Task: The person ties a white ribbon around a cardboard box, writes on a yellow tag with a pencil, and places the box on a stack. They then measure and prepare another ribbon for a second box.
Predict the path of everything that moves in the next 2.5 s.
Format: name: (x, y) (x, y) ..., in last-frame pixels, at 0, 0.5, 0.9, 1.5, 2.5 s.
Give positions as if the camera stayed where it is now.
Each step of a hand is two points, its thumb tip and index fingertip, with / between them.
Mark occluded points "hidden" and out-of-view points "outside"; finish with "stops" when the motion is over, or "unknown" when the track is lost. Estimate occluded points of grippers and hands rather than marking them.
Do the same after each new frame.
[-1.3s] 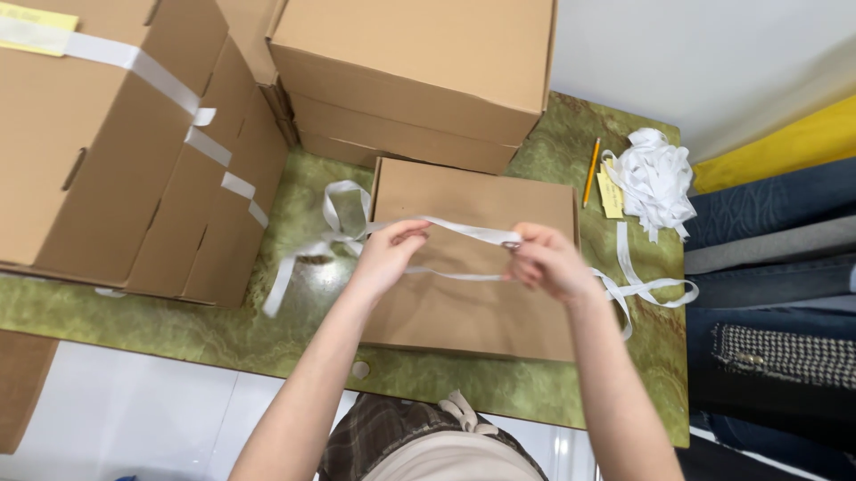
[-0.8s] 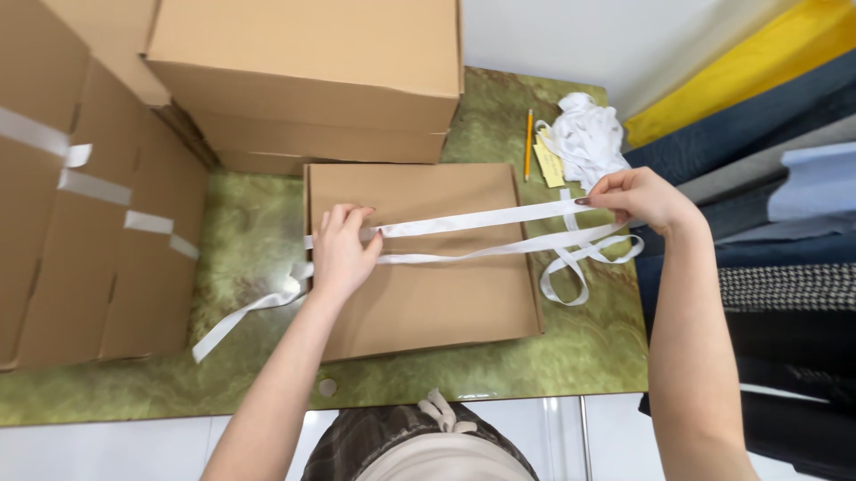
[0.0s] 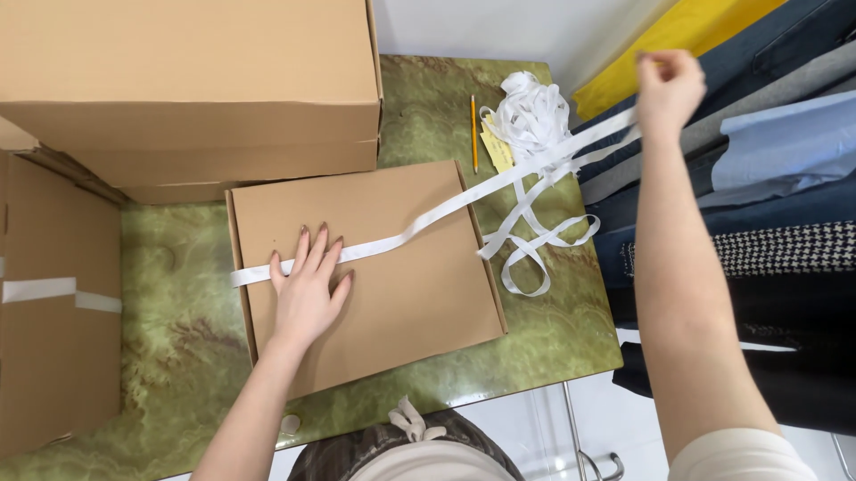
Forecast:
long white ribbon: (475, 194) (476, 207) (474, 207) (477, 205) (485, 212)
left hand: (348, 274)/(340, 245) (360, 270)/(350, 238) (360, 269)/(351, 238) (360, 270)/(350, 237) (411, 255)/(395, 213)
right hand: (643, 61)/(646, 61) (508, 233)/(513, 238) (497, 231)/(501, 230) (540, 203)/(549, 191) (576, 217)/(584, 209)

